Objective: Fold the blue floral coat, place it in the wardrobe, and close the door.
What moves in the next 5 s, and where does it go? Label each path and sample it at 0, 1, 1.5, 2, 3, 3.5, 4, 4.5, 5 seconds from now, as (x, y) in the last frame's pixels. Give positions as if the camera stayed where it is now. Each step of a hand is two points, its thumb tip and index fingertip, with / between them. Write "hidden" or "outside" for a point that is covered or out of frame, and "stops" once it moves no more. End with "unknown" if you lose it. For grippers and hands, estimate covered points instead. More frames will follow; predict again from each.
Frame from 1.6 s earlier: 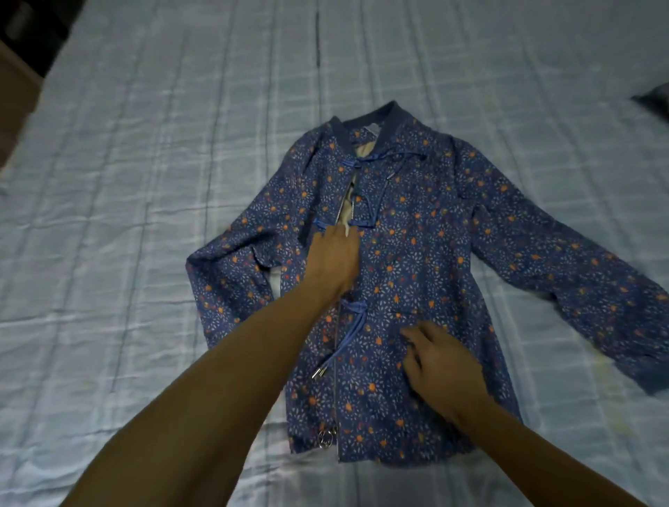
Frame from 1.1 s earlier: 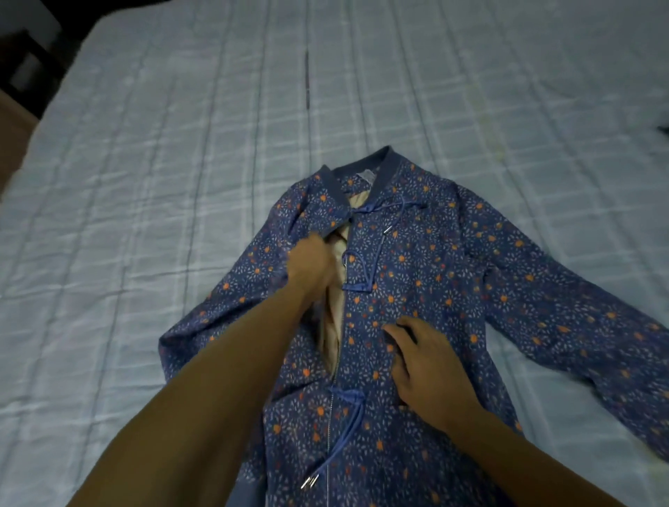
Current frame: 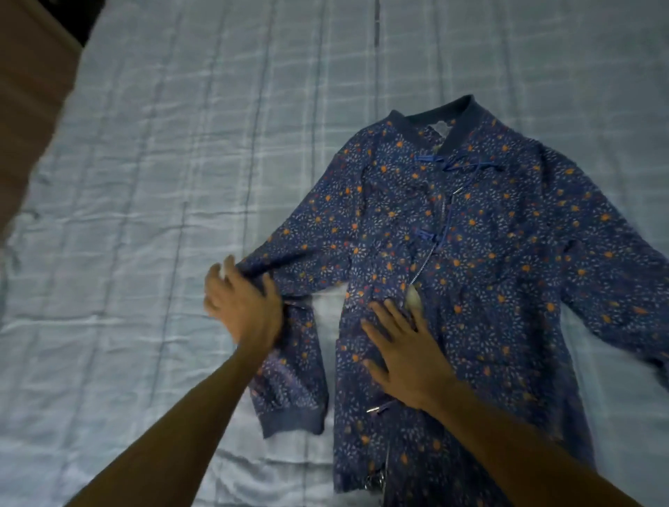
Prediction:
blue floral coat: (455, 298) (466, 331) (451, 307) (482, 340) (448, 322) (447, 329) (382, 323) (384, 322) (390, 305)
left hand: (265, 276)/(233, 261) (454, 341)/(417, 296) (548, 411)/(529, 331) (494, 412)/(474, 358) outside/(455, 428) (482, 408)/(469, 371) (304, 409)/(326, 427) outside/(400, 437) (375, 459)/(389, 426)
right hand: (364, 352)/(370, 328) (642, 414)/(630, 403) outside (533, 409)/(551, 405) outside/(481, 445) (574, 432)/(570, 439) (334, 500)/(346, 471) (401, 462)/(418, 434) (421, 499)/(416, 443)

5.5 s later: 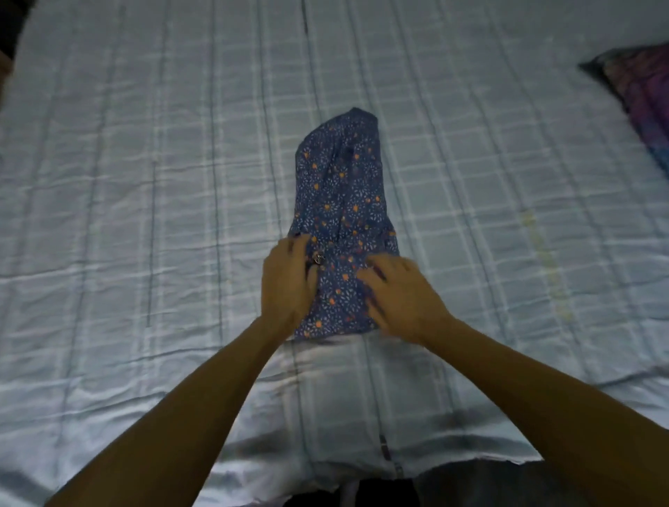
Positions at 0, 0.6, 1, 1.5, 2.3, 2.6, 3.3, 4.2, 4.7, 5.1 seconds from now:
blue floral coat: (340, 230) (347, 221) (373, 261) (368, 261) (366, 233) (351, 217) outside hidden hidden hidden
left hand: (313, 265)/(309, 239) (342, 301)/(345, 297) (336, 242)/(343, 226) (365, 316)/(358, 264) (356, 246)/(361, 231) (334, 239)/(346, 215) unknown
right hand: (371, 299)/(362, 267) (361, 309)/(373, 293) (400, 230)/(399, 202) (380, 305)/(375, 257) (389, 259)/(380, 230) (383, 244)/(370, 209) unknown

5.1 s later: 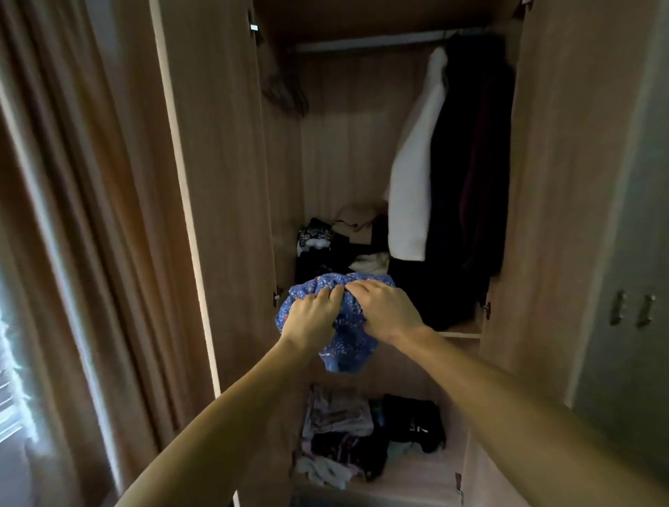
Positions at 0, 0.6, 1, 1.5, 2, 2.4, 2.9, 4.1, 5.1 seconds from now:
blue floral coat: (340, 316) (344, 282) (332, 242) (338, 289) (337, 276) (339, 282) (339, 282) hidden hidden
wooden wardrobe door: (225, 251) (225, 251) (225, 251) (225, 251) (225, 251) (225, 251) (236, 250) (294, 238) (320, 218)
left hand: (322, 320)/(336, 285) (339, 269)/(348, 249) (323, 249)/(329, 228) (337, 298)/(335, 283) (334, 271)/(330, 264) (320, 276)/(312, 272) (206, 264)/(191, 263) (335, 263)/(327, 235) (374, 255)/(370, 224)
right hand: (365, 312)/(348, 278) (363, 268)/(354, 247) (348, 250)/(340, 231) (333, 290)/(339, 281) (343, 265)/(343, 257) (322, 274)/(320, 266) (236, 260)/(238, 251) (343, 242)/(346, 236) (380, 228)/(383, 224)

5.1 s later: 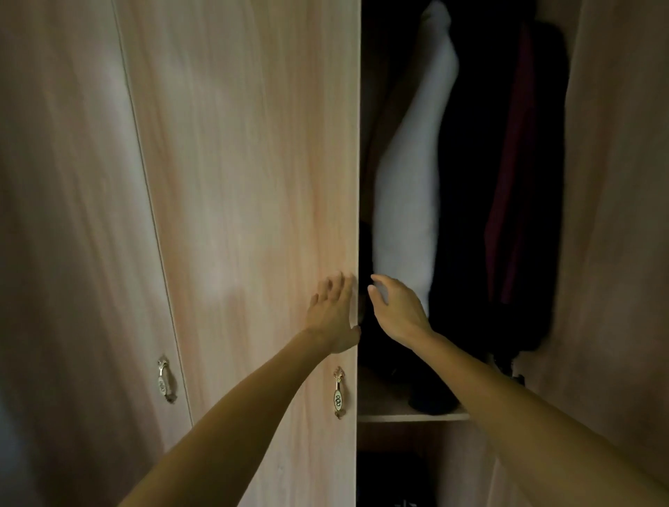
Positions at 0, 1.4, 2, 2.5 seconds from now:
wooden wardrobe door: (617, 277) (614, 352) (599, 334) (484, 319)
left hand: (360, 328)/(351, 273) outside outside (475, 407)/(450, 369)
right hand: (371, 285)/(373, 273) outside outside (489, 430)/(492, 352)

